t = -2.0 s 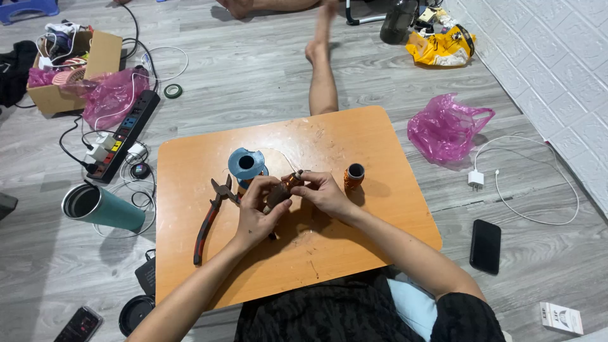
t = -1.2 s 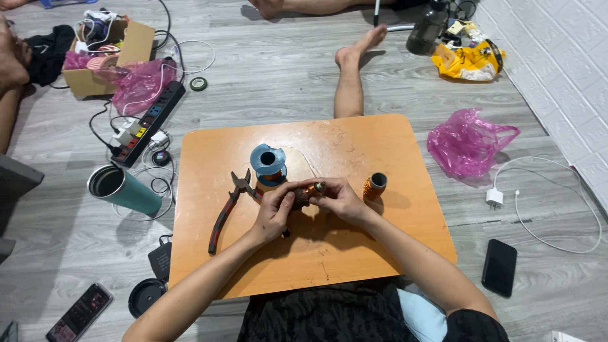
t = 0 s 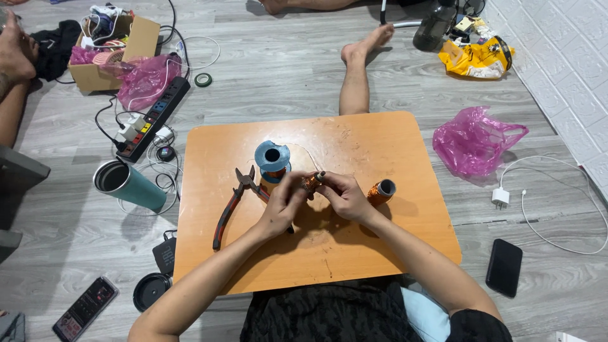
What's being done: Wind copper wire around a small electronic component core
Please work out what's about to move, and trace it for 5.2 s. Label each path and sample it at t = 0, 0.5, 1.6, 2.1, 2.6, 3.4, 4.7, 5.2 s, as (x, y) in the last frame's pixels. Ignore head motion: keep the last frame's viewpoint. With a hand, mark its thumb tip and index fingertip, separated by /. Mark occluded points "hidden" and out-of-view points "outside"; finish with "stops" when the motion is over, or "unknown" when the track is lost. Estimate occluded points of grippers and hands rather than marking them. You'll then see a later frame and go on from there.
left hand: (304, 188)/(312, 170) (306, 186)/(311, 172) (306, 186)/(307, 173) (318, 202)/(307, 176) (307, 191)/(305, 178) (309, 188)/(306, 174) (316, 191)/(311, 169) unknown
right hand: (316, 187)/(308, 182) (315, 182)/(307, 179) (319, 187)/(312, 159) (313, 185)/(303, 177) (311, 187)/(303, 179) (314, 182)/(308, 176) (315, 180)/(310, 173) (318, 180)/(312, 171)

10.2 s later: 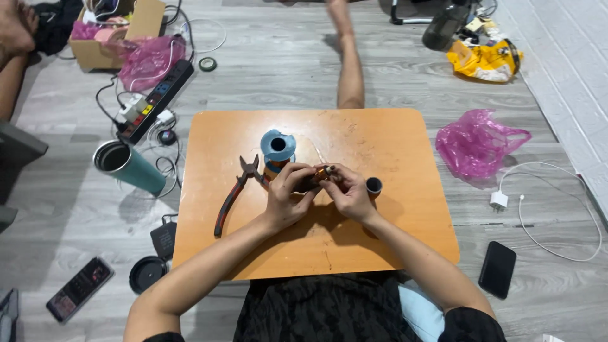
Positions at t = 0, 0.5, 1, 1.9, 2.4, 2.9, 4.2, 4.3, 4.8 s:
left hand: (321, 184)/(317, 168) (317, 181)/(317, 164) (319, 184)/(313, 167) (308, 180)/(314, 167) (320, 182)/(315, 166) (308, 181)/(316, 165) (313, 181)/(313, 166) (314, 181)/(315, 166) (320, 182)/(314, 166)

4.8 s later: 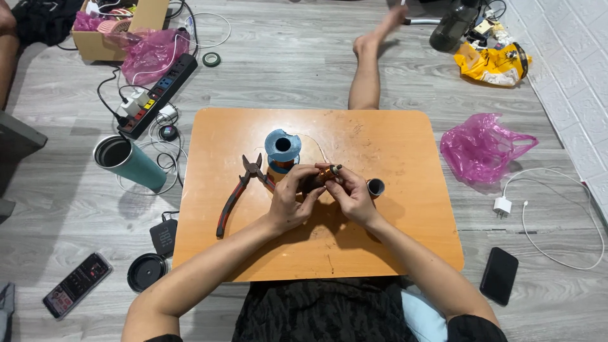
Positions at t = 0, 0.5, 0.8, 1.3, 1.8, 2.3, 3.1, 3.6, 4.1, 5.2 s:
left hand: (327, 184)/(322, 168) (330, 192)/(317, 172) (321, 185)/(315, 169) (317, 184)/(318, 171) (326, 183)/(319, 168) (323, 186)/(319, 164) (311, 183)/(320, 172) (323, 187)/(318, 168) (313, 182)/(316, 167) (310, 181)/(317, 169)

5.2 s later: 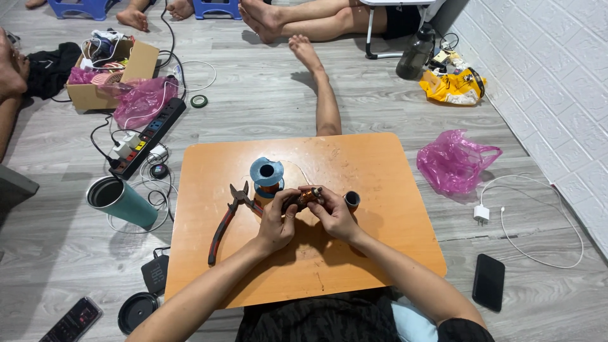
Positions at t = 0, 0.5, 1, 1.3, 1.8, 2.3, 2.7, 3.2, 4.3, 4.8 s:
left hand: (294, 202)/(300, 191) (297, 198)/(311, 183) (307, 205)/(305, 189) (305, 208)/(305, 191) (311, 205)/(302, 193) (301, 204)/(301, 189) (305, 207)/(297, 193) (304, 206)/(303, 189) (311, 205)/(301, 191) (302, 203)/(312, 188)

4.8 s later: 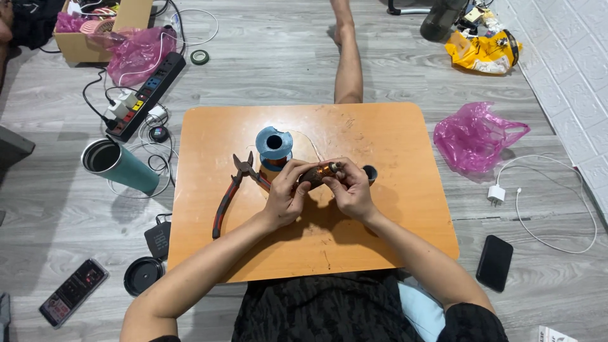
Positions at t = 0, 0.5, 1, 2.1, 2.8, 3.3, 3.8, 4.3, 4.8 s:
small motor armature with copper windings: (316, 175) (314, 173) (310, 177) (310, 175) (307, 175) (303, 176) (300, 169) stops
left hand: (309, 178)/(320, 163) (309, 180)/(312, 164) (318, 183)/(312, 163) (298, 174)/(304, 166) (300, 177)/(306, 163) (315, 181)/(306, 165) (308, 173)/(302, 156) stops
right hand: (321, 175)/(319, 162) (321, 175)/(317, 158) (320, 177)/(319, 168) (316, 174)/(307, 158) (319, 176)/(313, 167) (316, 175)/(312, 167) (313, 179)/(323, 154) outside unknown

